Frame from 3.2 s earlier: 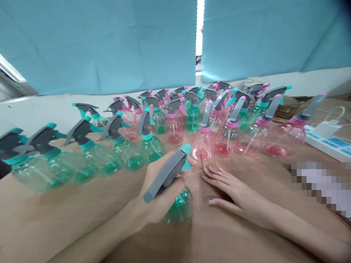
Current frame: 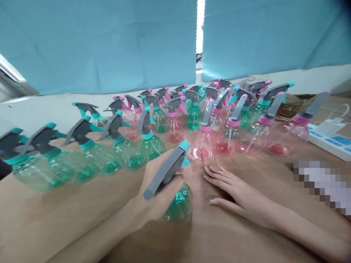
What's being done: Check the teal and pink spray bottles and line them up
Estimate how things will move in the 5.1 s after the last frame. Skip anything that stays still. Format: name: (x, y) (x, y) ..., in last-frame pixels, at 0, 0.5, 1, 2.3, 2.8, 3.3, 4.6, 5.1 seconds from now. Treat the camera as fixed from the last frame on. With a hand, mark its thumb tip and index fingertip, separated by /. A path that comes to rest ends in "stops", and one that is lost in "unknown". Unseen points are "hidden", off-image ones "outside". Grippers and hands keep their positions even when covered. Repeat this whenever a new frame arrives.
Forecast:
teal spray bottle with grey trigger head: (174, 191) (175, 192) (175, 190) (175, 190) (175, 191) (175, 191) (179, 161) (176, 144)
left hand: (181, 173)/(186, 173) (180, 175)/(180, 177) (183, 173)/(188, 164) (182, 173)/(187, 168) unknown

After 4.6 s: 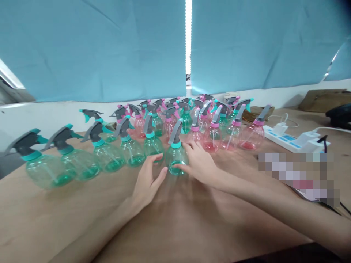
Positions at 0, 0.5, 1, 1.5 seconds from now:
teal spray bottle with grey trigger head: (176, 153) (173, 142) (174, 138) (174, 138)
left hand: (165, 166)/(163, 155) (160, 174)/(162, 171) (173, 167)/(174, 163) (195, 146)/(189, 135)
right hand: (175, 165)/(180, 146) (174, 150)/(178, 138) (191, 143)/(192, 137) (189, 141)/(196, 128)

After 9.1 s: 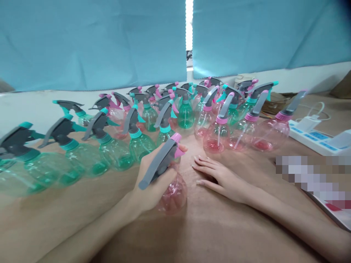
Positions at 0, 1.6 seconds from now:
left hand: (173, 167)/(180, 153) (174, 168)/(179, 163)

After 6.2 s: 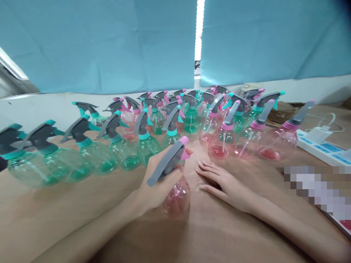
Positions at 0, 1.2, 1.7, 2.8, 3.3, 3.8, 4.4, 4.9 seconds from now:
pink spray bottle with grey trigger head: (174, 184) (175, 189) (184, 185) (200, 144) (196, 138) (201, 136) stops
pink spray bottle with grey trigger head: (223, 138) (223, 138) (223, 138) (223, 138) (223, 138) (223, 138) (237, 138) (262, 164)
left hand: (180, 167)/(190, 152) (180, 166)/(187, 164) (187, 162)/(191, 161) (183, 181)/(187, 170) (184, 182)/(188, 174) (182, 180)/(187, 173) (201, 172)/(205, 166) (231, 157)/(222, 143)
right hand: (203, 189)/(196, 171) (202, 189)/(196, 173) (197, 212)/(193, 175) (200, 150)/(204, 141) (198, 144)/(199, 128) (229, 140)/(234, 132) (218, 139)/(228, 132) (225, 160)/(234, 151)

